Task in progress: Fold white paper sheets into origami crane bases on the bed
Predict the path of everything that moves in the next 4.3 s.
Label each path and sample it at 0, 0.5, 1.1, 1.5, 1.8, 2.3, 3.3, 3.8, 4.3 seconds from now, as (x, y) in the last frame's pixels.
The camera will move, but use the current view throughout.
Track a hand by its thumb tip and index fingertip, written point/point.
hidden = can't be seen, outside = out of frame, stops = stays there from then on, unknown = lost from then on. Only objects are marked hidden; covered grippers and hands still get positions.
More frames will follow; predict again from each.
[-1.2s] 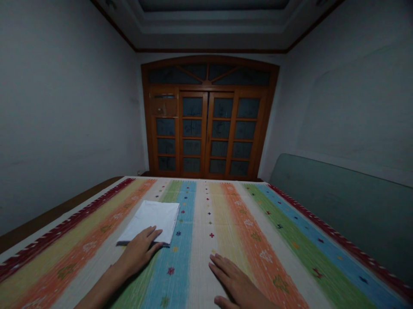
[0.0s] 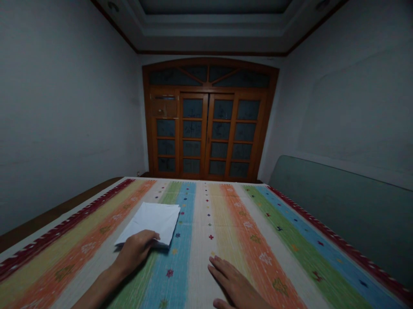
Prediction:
white paper sheet: (151, 224) (191, 259) (201, 263) (204, 264) (205, 255) (205, 252) (204, 253) stops
left hand: (151, 241)/(159, 242) (192, 290)/(196, 298) (172, 299)/(198, 275) (171, 285)/(189, 273) (179, 265)/(185, 266) (180, 256)/(180, 234) (194, 293)/(205, 263) (184, 272)/(193, 251) (190, 271)/(191, 274)
right hand: (214, 308)/(208, 268) (228, 286)/(213, 256) (226, 286)/(215, 283) (238, 281)/(228, 274) (234, 273)/(230, 276) (232, 260)/(228, 242) (212, 300)/(207, 260) (219, 276)/(219, 248) (219, 283)/(212, 263)

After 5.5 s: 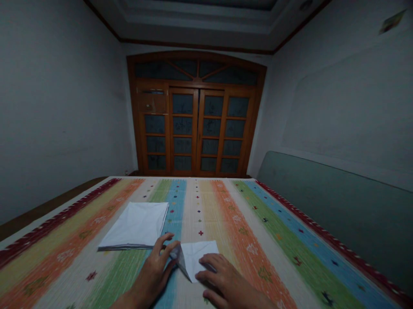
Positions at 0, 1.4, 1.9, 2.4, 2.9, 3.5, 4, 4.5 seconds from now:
white paper sheet: (195, 259) (196, 258) (196, 259) (197, 260) (198, 256) (199, 266) (196, 268) (194, 268)
left hand: (173, 256)/(179, 244) (175, 273)/(184, 250) (175, 268)/(185, 255) (176, 265)/(182, 256) (175, 254)/(180, 249) (177, 274)/(192, 268) (179, 281)/(198, 266) (181, 288)/(195, 260)
right hand: (205, 297)/(197, 280) outside/(187, 283) (208, 294)/(195, 281) (211, 274)/(206, 277) (220, 253)/(220, 237) (219, 270)/(211, 246) (214, 279)/(204, 257) (207, 292)/(196, 271)

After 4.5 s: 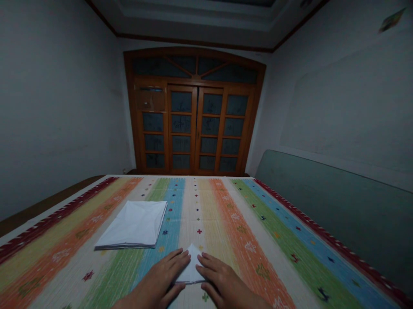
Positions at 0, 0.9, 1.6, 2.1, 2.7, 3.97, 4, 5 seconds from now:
white paper sheet: (192, 266) (191, 264) (194, 261) (198, 269) (201, 275) (197, 280) stops
left hand: (179, 286)/(193, 259) (182, 272)/(186, 273) (187, 267)/(187, 246) (185, 271)/(189, 238) (179, 275)/(199, 268) (183, 268)/(192, 267) (184, 267)/(192, 265) (186, 279)/(189, 271)
right hand: (206, 290)/(194, 269) (202, 277)/(195, 274) (209, 262)/(201, 261) (211, 261)/(203, 254) (217, 270)/(203, 263) (211, 270)/(202, 251) (211, 269)/(202, 248) (213, 262)/(207, 249)

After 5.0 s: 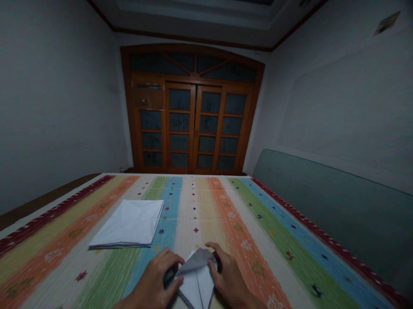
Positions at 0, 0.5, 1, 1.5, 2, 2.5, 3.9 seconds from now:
left hand: (182, 277)/(185, 270) (176, 270)/(184, 260) (182, 266)/(186, 250) (183, 273)/(188, 256) (183, 264)/(184, 265) (182, 268)/(188, 252) (187, 275)/(191, 265)
right hand: (210, 261)/(204, 247) (207, 267)/(200, 249) (209, 263)/(201, 248) (208, 266)/(201, 250) (204, 264)/(201, 248) (198, 278)/(195, 257) (200, 262)/(203, 277)

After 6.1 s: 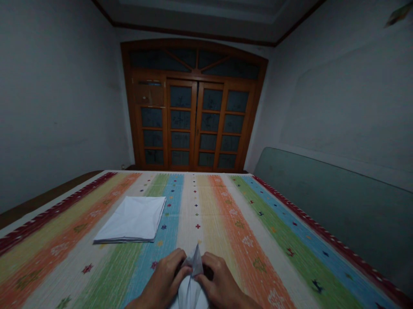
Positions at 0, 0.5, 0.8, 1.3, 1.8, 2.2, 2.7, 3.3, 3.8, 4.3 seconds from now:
white paper sheet: (192, 282) (193, 282) (193, 284) (192, 284) (192, 284) (192, 284) (193, 285) (188, 267) (188, 260) (190, 261)
left hand: (188, 267)/(185, 275) (186, 276)/(191, 262) (183, 279)/(191, 270) (182, 273)/(190, 274) (179, 291)/(193, 273) (178, 291)/(189, 287) (176, 297)/(189, 283) (170, 269)/(178, 268) (173, 269)/(184, 263) (178, 266)/(189, 261)
right hand: (198, 278)/(196, 276) (203, 274)/(199, 278) (204, 276)/(197, 278) (203, 277)/(193, 274) (202, 287)/(193, 273) (200, 306)/(190, 280) outside/(190, 271) (201, 294)/(194, 285) (206, 273)/(201, 273) (207, 265)/(203, 266)

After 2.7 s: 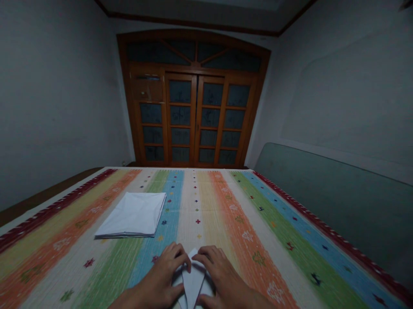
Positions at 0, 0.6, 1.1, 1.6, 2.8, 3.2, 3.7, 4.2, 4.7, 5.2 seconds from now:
white paper sheet: (194, 277) (189, 260) (189, 254) (190, 254) (191, 254) (191, 252) (191, 251) (192, 251) (188, 254) (188, 253)
left hand: (177, 289)/(190, 276) (171, 263)/(179, 261) (174, 262)/(184, 257) (179, 260)/(189, 255) (179, 262)/(196, 252) (185, 269)/(200, 253) (185, 273)/(203, 258) (188, 274)/(201, 260) (180, 259)/(183, 233) (177, 259)/(181, 239)
right hand: (197, 303)/(190, 265) (201, 286)/(194, 278) (207, 266)/(201, 266) (207, 259)/(203, 259) (210, 261)/(206, 262) (212, 261)/(203, 261) (208, 261)/(204, 267) (208, 266)/(205, 272) (204, 262)/(203, 248) (205, 263)/(201, 251)

